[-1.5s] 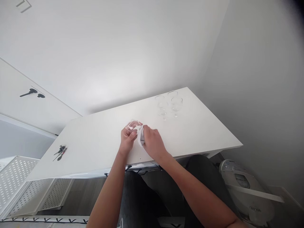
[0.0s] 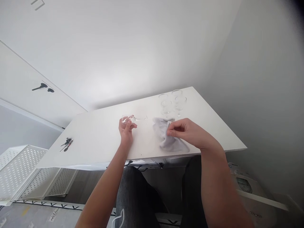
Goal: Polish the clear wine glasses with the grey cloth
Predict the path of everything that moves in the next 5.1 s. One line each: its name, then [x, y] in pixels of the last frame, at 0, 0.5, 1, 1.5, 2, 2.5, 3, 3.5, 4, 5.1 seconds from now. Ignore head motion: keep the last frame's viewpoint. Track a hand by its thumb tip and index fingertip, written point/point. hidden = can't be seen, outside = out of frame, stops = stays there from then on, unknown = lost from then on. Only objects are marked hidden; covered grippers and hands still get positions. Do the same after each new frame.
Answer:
grey cloth: [167, 134] [169, 135] [151, 129] [153, 129] [147, 131] [147, 134] [151, 135] [151, 153] [153, 154] [176, 143]
clear wine glass: [131, 120] [131, 120] [131, 121] [134, 122] [134, 122] [134, 124] [132, 123] [141, 125] [141, 125] [182, 113]
left hand: [131, 120]/[130, 118] [132, 121]/[130, 119] [130, 121]/[130, 118] [135, 126]/[135, 119] [133, 128]/[133, 118] [133, 131]/[134, 118] [128, 129]/[132, 116] [141, 131]/[141, 117] [134, 130]/[138, 113] [139, 123]/[135, 133]
right hand: [168, 132]/[165, 135] [175, 128]/[178, 135] [158, 122]/[156, 125] [160, 119]/[153, 120] [152, 122]/[150, 121] [154, 122]/[151, 124] [155, 120]/[152, 127] [148, 139]/[143, 137] [150, 138]/[146, 136] [183, 131]/[179, 127]

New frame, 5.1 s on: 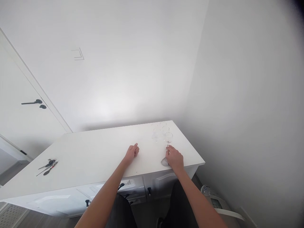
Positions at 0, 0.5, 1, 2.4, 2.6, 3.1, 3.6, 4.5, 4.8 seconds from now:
grey cloth: [165, 162] [166, 163] [166, 163] [168, 159] [176, 157] [177, 152] [176, 151] [164, 155] [157, 157]
clear wine glass: [168, 138] [168, 140] [168, 140] [168, 140] [168, 140] [168, 139] [167, 138] [153, 143] [146, 144]
clear wine glass: [166, 133] [166, 133] [166, 133] [166, 133] [166, 133] [166, 133] [166, 131] [152, 136] [145, 137]
clear wine glass: [164, 128] [164, 128] [164, 128] [164, 128] [164, 128] [164, 128] [164, 125] [151, 127] [144, 129]
clear wine glass: [156, 137] [156, 137] [156, 137] [156, 137] [156, 137] [156, 137] [158, 132] [138, 131] [130, 133]
clear wine glass: [155, 130] [155, 130] [155, 130] [155, 130] [155, 130] [155, 130] [156, 126] [132, 130] [124, 132]
left hand: [138, 144]/[133, 152] [137, 145]/[131, 152] [136, 146]/[130, 153] [142, 150]/[142, 152] [144, 154]/[146, 151] [155, 144]/[154, 136] [157, 143]/[157, 141] [139, 140]/[137, 137] [130, 141]/[128, 138]
right hand: [169, 152]/[166, 149] [171, 153]/[171, 158] [170, 153]/[170, 158] [172, 149]/[173, 144] [171, 149]/[173, 140] [168, 146]/[166, 139] [167, 146]/[164, 139] [154, 150]/[152, 143] unknown

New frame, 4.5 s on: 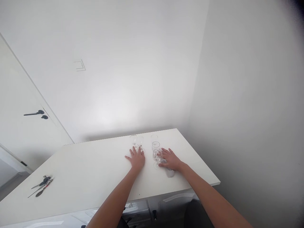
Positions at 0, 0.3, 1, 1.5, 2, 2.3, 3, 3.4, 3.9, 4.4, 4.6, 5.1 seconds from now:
grey cloth: [170, 171] [162, 173] [144, 177] [131, 180] [125, 180] [126, 178] [127, 184] [127, 183] [127, 179] [140, 166] [149, 159] [151, 140]
clear wine glass: [157, 156] [149, 159] [130, 164] [116, 168] [114, 169] [114, 169] [114, 169] [117, 168] [120, 167] [129, 169] [136, 162] [142, 141]
clear wine glass: [156, 148] [148, 150] [131, 153] [117, 156] [111, 157] stops
clear wine glass: [154, 139] [147, 140] [131, 144] [119, 146] [113, 147] stops
clear wine glass: [140, 143] [131, 145] [113, 149] [104, 152] stops
clear wine glass: [133, 141] [124, 144] [104, 151] [94, 154] stops
left hand: [141, 151]/[139, 147] [131, 153]/[129, 149] [114, 158]/[111, 155] [107, 160]/[103, 158] [105, 161]/[101, 159] [105, 162]/[102, 159] [105, 164]/[102, 159] [100, 178]/[100, 172] [108, 176]/[114, 168] [124, 169]/[127, 161] [136, 158]/[137, 152] [144, 142]/[144, 137]

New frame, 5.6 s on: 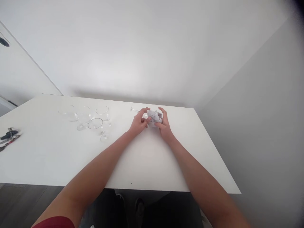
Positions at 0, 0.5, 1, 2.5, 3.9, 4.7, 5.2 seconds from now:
grey cloth: [155, 117] [155, 116] [156, 116] [171, 115] [153, 111] [157, 105] [160, 119]
clear wine glass: [147, 115] [148, 114] [147, 115] [166, 109] [154, 108] [155, 111] [160, 125]
left hand: [151, 117]/[150, 110] [151, 117]/[150, 110] [152, 118]/[150, 109] [151, 118]/[153, 119] [156, 123]/[152, 127] [155, 120]/[152, 125] [158, 130]/[153, 133]
right hand: [154, 122]/[158, 109] [158, 121]/[160, 107] [159, 122]/[161, 106] [174, 111]/[176, 110] [151, 120]/[148, 119] [155, 118]/[151, 113] [168, 112]/[161, 116]

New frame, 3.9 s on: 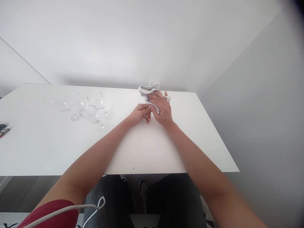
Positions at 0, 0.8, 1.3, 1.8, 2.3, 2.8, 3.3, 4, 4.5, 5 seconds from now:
grey cloth: [151, 95] [155, 88] [160, 105] [160, 93] [160, 105] [151, 103] [150, 103] [149, 116] stops
clear wine glass: [153, 92] [154, 96] [160, 111] [152, 97] [159, 109] [154, 97] [151, 95] [145, 101] [142, 99] [141, 99]
left hand: [155, 108]/[151, 114] [154, 105]/[151, 111] [158, 117]/[152, 120] [153, 105]/[151, 111] [158, 115]/[153, 119] [154, 107]/[156, 111] [152, 105]/[154, 102] [143, 98]/[150, 95] [141, 99]/[148, 95] [142, 98]/[146, 96]
right hand: [150, 105]/[147, 105] [154, 104]/[149, 99] [168, 96]/[161, 101] [159, 101]/[153, 94] [163, 99]/[158, 99] [161, 97]/[155, 98] [156, 100]/[150, 100] [152, 104]/[149, 105] [148, 108]/[149, 107] [149, 106]/[150, 108]

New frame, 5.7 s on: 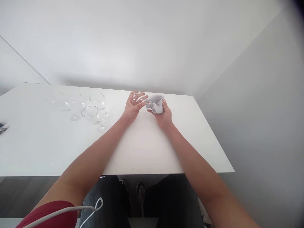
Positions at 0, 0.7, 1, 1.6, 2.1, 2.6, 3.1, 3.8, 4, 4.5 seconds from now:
grey cloth: [155, 104] [155, 108] [153, 110] [152, 112] [153, 117] [158, 114] [155, 112] [147, 122] stops
clear wine glass: [140, 99] [140, 101] [141, 100] [140, 99] [139, 102] [139, 101] [136, 99] [144, 101] [145, 101] [148, 101]
left hand: [145, 103]/[139, 94] [145, 111]/[141, 96] [145, 109]/[142, 95] [143, 104]/[142, 95] [142, 111]/[142, 95] [139, 107]/[142, 94] [138, 101]/[139, 88] [147, 105]/[145, 93] [147, 104]/[146, 94] [147, 103]/[145, 92]
right hand: [163, 98]/[158, 99] [156, 102]/[154, 101] [158, 100]/[154, 105] [153, 104]/[152, 106] [153, 103]/[152, 109] [157, 101]/[152, 108] [152, 108]/[153, 109] [146, 120]/[138, 115] [145, 119]/[140, 114] [149, 118]/[144, 113]

